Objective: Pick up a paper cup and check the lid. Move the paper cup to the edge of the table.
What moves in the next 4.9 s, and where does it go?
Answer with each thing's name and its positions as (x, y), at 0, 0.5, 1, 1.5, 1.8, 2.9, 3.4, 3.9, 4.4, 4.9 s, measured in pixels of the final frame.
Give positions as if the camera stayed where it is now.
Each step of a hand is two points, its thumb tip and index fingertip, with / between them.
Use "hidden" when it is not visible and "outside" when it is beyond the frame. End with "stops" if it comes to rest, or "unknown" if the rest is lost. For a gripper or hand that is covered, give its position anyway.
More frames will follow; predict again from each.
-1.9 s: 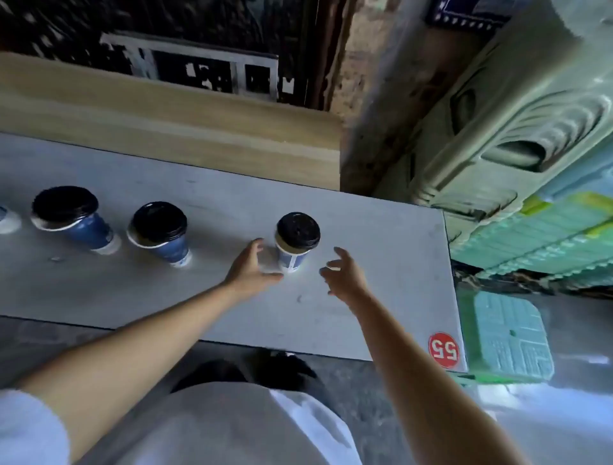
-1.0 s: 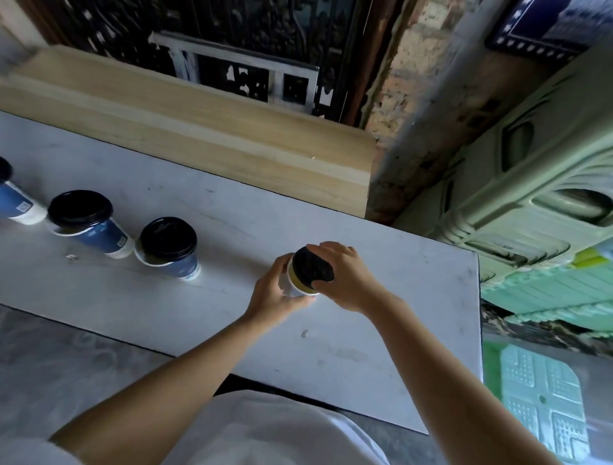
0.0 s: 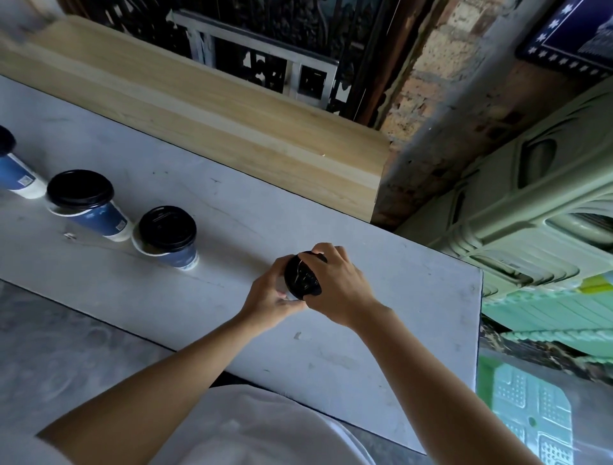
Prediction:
blue paper cup with black lid: (302, 276) (307, 276) (306, 275) (305, 274) (306, 273) (304, 270) (302, 253) (311, 245) (352, 228) (342, 181)
left hand: (306, 302)/(301, 261) (282, 259)/(297, 259) (285, 255)/(298, 256) (280, 265)/(292, 265) (288, 248)/(287, 263) (283, 303)/(294, 270) (263, 267)/(274, 233) (287, 250)/(300, 238) (269, 303)/(254, 275) (274, 296)/(256, 271)
right hand: (308, 289)/(300, 252) (333, 272)/(324, 266) (332, 273)/(319, 268) (328, 280)/(319, 268) (334, 272)/(319, 264) (329, 270)/(316, 261) (320, 258)/(322, 244) (303, 258)/(322, 214) (357, 232)/(342, 207) (346, 189)/(333, 163)

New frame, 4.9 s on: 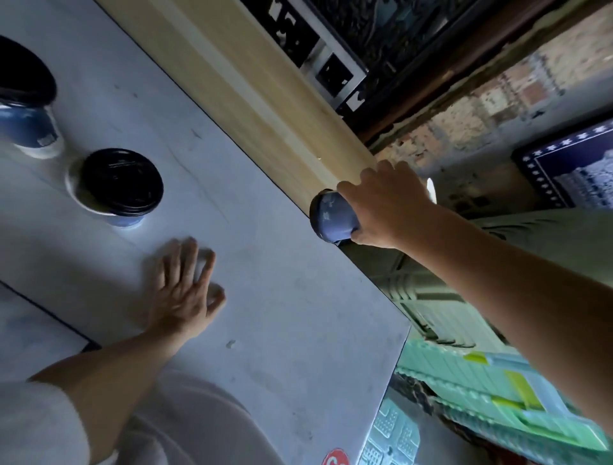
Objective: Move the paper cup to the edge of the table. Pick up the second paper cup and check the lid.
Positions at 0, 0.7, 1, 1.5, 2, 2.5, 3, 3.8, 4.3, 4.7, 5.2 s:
blue paper cup with black lid: (350, 213) (340, 212) (341, 212) (342, 212) (336, 220) (318, 192) (329, 167) (323, 179) stops
left hand: (220, 295)/(207, 258) (219, 293)/(206, 257) (219, 293)/(206, 257) (219, 293)/(205, 257) (223, 292)/(207, 257) (219, 287)/(206, 256) (218, 286)/(205, 257) (218, 287)/(205, 257) (150, 284)/(171, 265) (39, 230)/(57, 230) (90, 227)/(125, 149)
right hand: (354, 226)/(350, 191) (350, 224)/(350, 197) (350, 224)/(351, 197) (348, 229)/(349, 199) (342, 234)/(347, 206) (299, 189)/(322, 193) (311, 175)/(333, 172) (291, 225)/(308, 218) (194, 327)/(212, 300) (150, 284)/(159, 282) (101, 193)/(149, 153)

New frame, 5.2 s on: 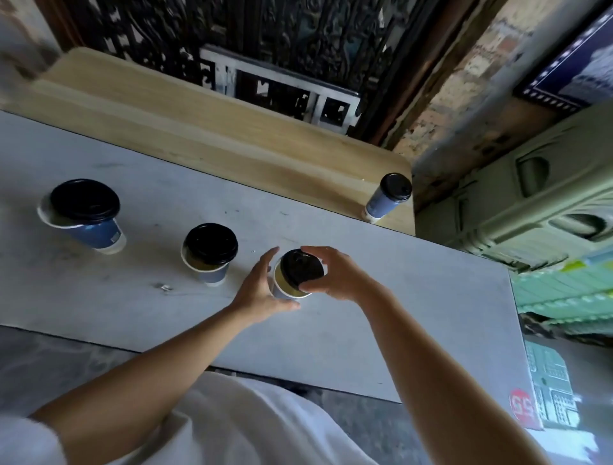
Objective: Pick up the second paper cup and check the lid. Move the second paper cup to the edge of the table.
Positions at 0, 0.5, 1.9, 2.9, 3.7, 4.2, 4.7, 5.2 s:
blue paper cup with black lid: (295, 275) (297, 269) (295, 273) (298, 279) (298, 277) (303, 274) (300, 269) (296, 261)
left hand: (298, 308)/(278, 250) (301, 304)/(291, 264) (271, 258)/(283, 259) (274, 258)/(274, 271) (269, 263)/(275, 271) (282, 253)/(298, 248) (278, 249)/(277, 259) (270, 247)/(284, 242)
right hand: (301, 283)/(302, 244) (303, 282)/(305, 238) (317, 273)/(306, 270) (322, 273)/(309, 268) (320, 273)/(308, 270) (321, 267)/(311, 268) (321, 264)/(309, 261) (293, 276)/(300, 255)

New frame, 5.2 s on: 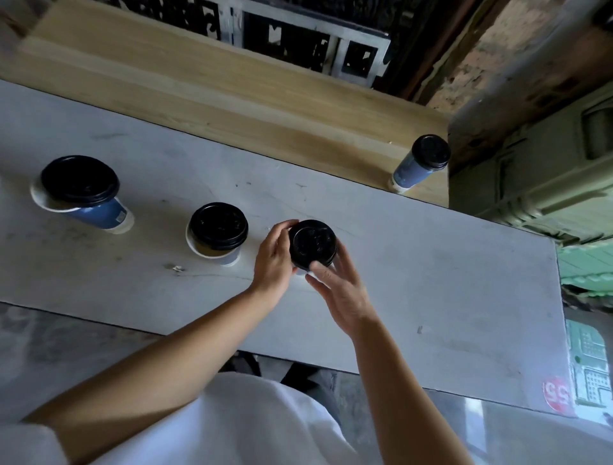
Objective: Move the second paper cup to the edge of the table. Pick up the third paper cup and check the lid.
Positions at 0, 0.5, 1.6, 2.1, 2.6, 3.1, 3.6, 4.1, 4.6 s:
blue paper cup with black lid: (312, 246) (336, 222) (361, 179) (363, 175) (348, 135) (351, 147) stops
left hand: (284, 229)/(299, 222) (300, 269)/(282, 263) (316, 281)/(283, 269) (317, 281)/(283, 269) (315, 281)/(282, 270) (313, 281)/(281, 270) (314, 280)/(281, 269) (272, 335)/(270, 300) (195, 273)/(169, 239)
right hand: (309, 263)/(317, 238) (334, 244)/(322, 198) (374, 193)/(341, 171) (356, 201)/(344, 164) (334, 145)/(353, 123) (334, 159)/(359, 143) (338, 284)/(335, 256) (334, 320)/(322, 294) (273, 265)/(283, 265)

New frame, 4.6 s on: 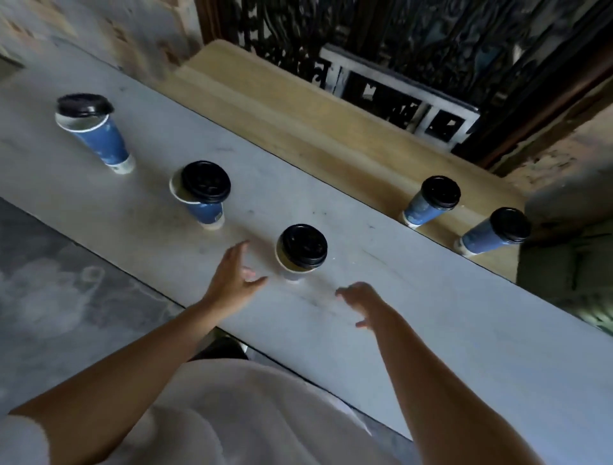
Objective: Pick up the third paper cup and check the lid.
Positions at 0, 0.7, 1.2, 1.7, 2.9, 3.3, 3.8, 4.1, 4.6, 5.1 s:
blue paper cup with black lid: (301, 251) (297, 248) (288, 258) (293, 260) (291, 256) (295, 263) (303, 249) stops
left hand: (266, 280)/(252, 245) (293, 284)/(297, 237) (288, 287)/(294, 238) (276, 234)/(285, 242) (272, 233)/(278, 240) (289, 231)/(282, 246) (295, 220)/(300, 226) (285, 230)/(297, 235) (298, 221)/(301, 227) (291, 222)/(286, 236)
right hand: (335, 292)/(343, 295) (295, 254)/(307, 216) (283, 274)/(293, 229) (315, 261)/(303, 260) (313, 258)/(303, 249) (321, 259)/(308, 252) (330, 245)/(313, 243) (321, 257)/(312, 245) (327, 252)/(311, 245) (330, 251)/(316, 244)

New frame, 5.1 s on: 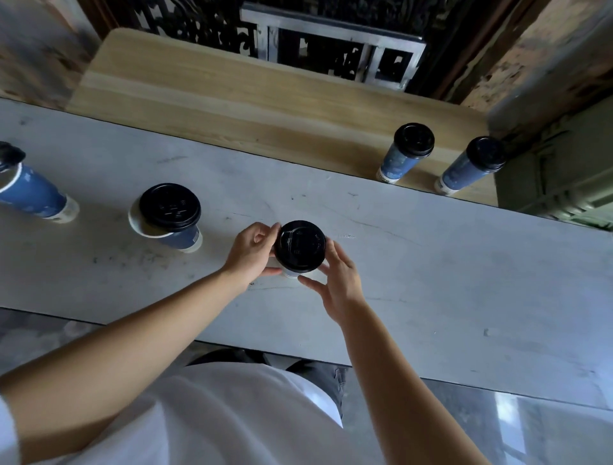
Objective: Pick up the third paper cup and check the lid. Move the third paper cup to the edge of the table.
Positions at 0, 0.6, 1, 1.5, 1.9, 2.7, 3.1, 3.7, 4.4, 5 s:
blue paper cup with black lid: (300, 247) (304, 244) (309, 271) (369, 270) (376, 219) (366, 226) (364, 229) (383, 229) (333, 118) (331, 137)
left hand: (278, 222)/(277, 237) (283, 235)/(289, 216) (298, 253)/(292, 232) (324, 296)/(296, 290) (333, 309)/(284, 296) (333, 310)/(283, 299) (333, 310)/(283, 299) (334, 313)/(287, 298) (290, 212)/(261, 192) (289, 216)/(260, 198)
right hand: (327, 239)/(310, 236) (314, 256)/(311, 238) (312, 258)/(316, 235) (368, 296)/(359, 245) (397, 226)/(363, 210) (384, 223)/(351, 211) (384, 228)/(350, 213) (403, 246)/(372, 216) (315, 140)/(336, 119) (312, 154)/(335, 137)

